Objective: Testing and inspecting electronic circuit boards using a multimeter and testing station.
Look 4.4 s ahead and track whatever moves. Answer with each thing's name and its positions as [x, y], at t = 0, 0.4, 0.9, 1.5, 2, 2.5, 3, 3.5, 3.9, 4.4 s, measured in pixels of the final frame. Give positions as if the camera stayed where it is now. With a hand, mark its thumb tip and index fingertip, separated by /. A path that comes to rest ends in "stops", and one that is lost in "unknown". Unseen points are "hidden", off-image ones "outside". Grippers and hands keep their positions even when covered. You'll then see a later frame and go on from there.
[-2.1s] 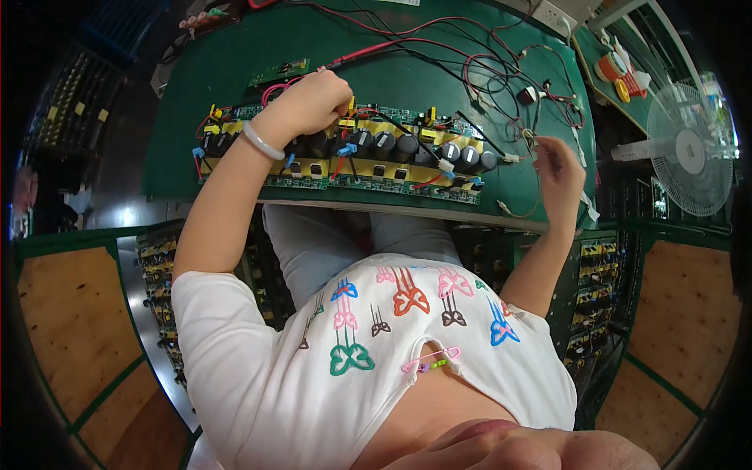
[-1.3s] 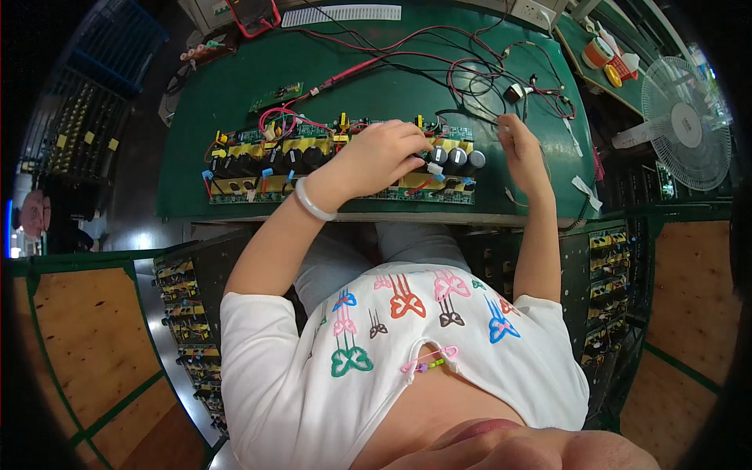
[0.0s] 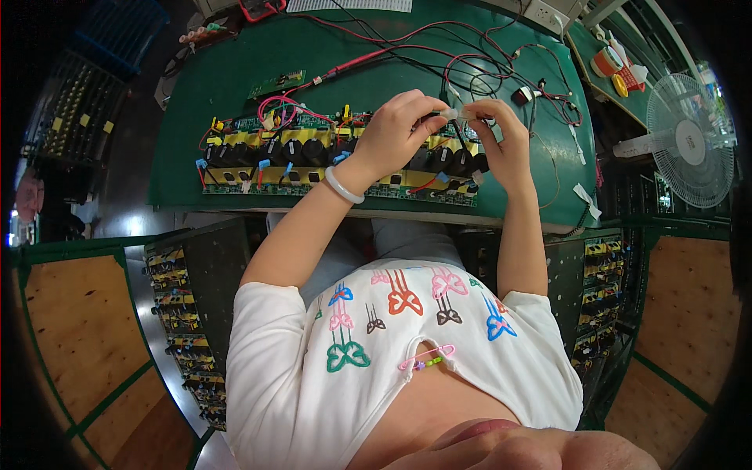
test cable with white plug connector: [466, 114] [465, 115] [462, 121] [455, 125] [450, 125] [450, 125] [464, 130] stops
left hand: [443, 120]/[443, 108] [444, 121]/[438, 116] [441, 120]/[433, 126] [439, 123]/[433, 128] [434, 122]/[429, 126] [434, 121]/[428, 127] [422, 116]/[433, 103] [428, 128]/[434, 118] [437, 128]/[440, 120] [428, 118]/[438, 116]
right hand: [472, 121]/[469, 104] [474, 121]/[470, 106] [469, 125]/[467, 111] [465, 133]/[461, 119] [458, 131]/[453, 118] [455, 132]/[452, 119] [522, 105]/[536, 90] [516, 91]/[519, 84] [518, 87]/[523, 79] [532, 118]/[540, 117]

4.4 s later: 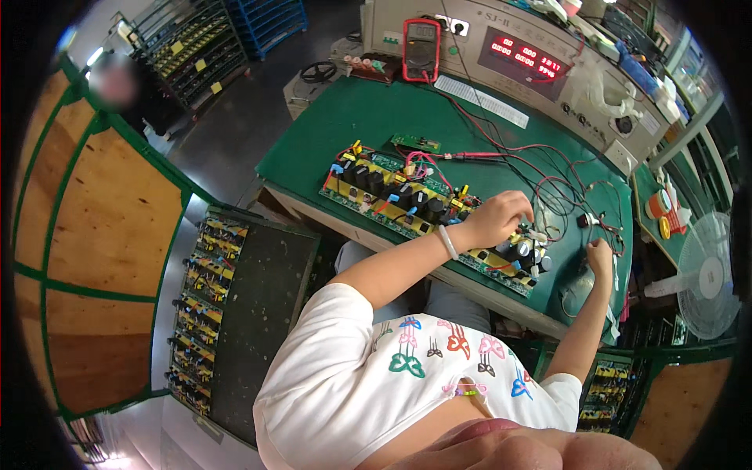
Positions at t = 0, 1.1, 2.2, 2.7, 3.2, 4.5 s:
grey test probe with yellow ground lead: [591, 243] [602, 238] [482, 279] [480, 278] [482, 273] [494, 282]
left hand: [518, 218]/[526, 219] [435, 293]/[451, 294] [432, 257]/[437, 251] [436, 256]/[438, 250] stops
right hand: [586, 245]/[592, 245] [579, 249]/[582, 241] [459, 273]/[472, 274] [457, 273]/[468, 271] [458, 273]/[470, 273] [474, 277]/[485, 278]

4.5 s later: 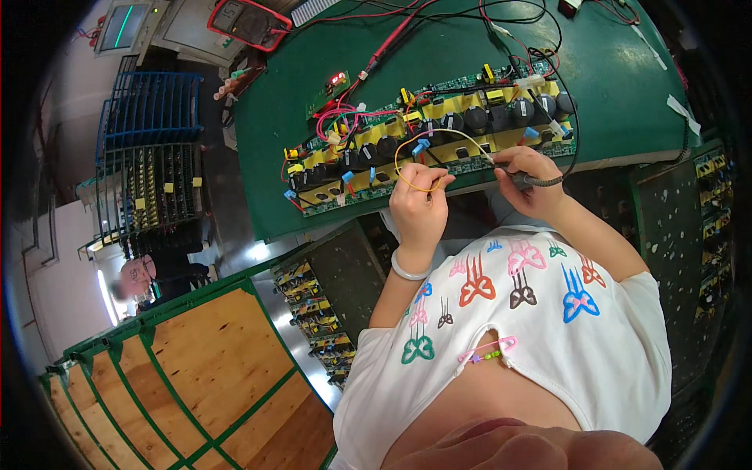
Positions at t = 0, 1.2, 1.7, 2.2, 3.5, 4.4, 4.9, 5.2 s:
grey test probe with yellow ground lead: [517, 177] [520, 175] [494, 52] [483, 53] [483, 46] [473, 56] stops
right hand: [498, 172]/[510, 168] [502, 167]/[512, 165] [475, 64]/[487, 51] [473, 66]/[483, 55] [468, 56]/[478, 56] [463, 64]/[470, 60] stops

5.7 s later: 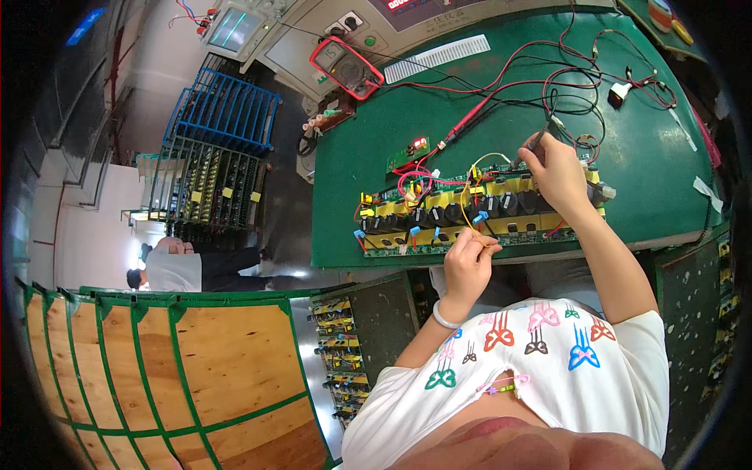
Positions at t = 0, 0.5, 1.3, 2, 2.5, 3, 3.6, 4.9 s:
circuit board with black capacitors and yellow transformers: [529, 204] [529, 204] [529, 204] [529, 204] [529, 204] [533, 202] [528, 202] [548, 233]
grey test probe with yellow ground lead: [535, 143] [532, 142] [629, 126] [660, 132] [654, 118] stops
left hand: [494, 244]/[492, 243] [494, 243]/[491, 242] [578, 253]/[589, 240] [635, 211]/[635, 204] [500, 181]/[507, 162] [468, 175]/[475, 162] [465, 167]/[466, 158] [546, 217]/[553, 193]
right hand: [523, 151]/[532, 151] [522, 152]/[533, 153] [600, 87]/[610, 75] [629, 86]/[637, 68] [675, 83]/[672, 74] [586, 203]/[579, 180] [574, 200]/[561, 178] [589, 241]/[580, 219]

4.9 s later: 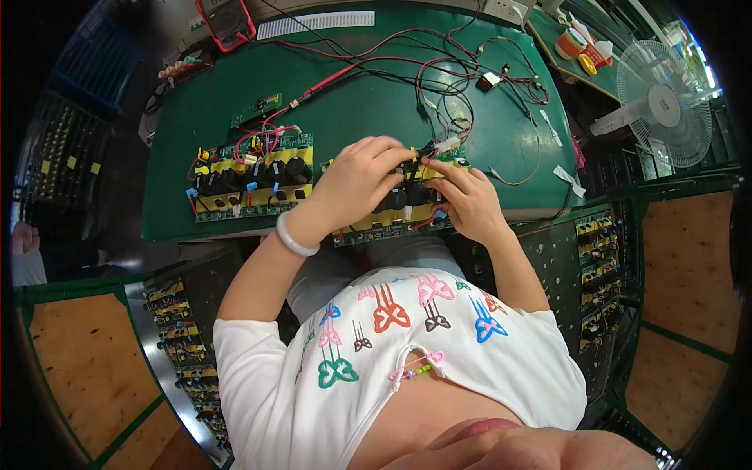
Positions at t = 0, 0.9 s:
test cable with white plug connector: [449, 145] [458, 108]
left hand: [396, 178]/[407, 155] [441, 125]/[459, 119]
right hand: [439, 207]/[431, 184] [454, 191]/[439, 171]

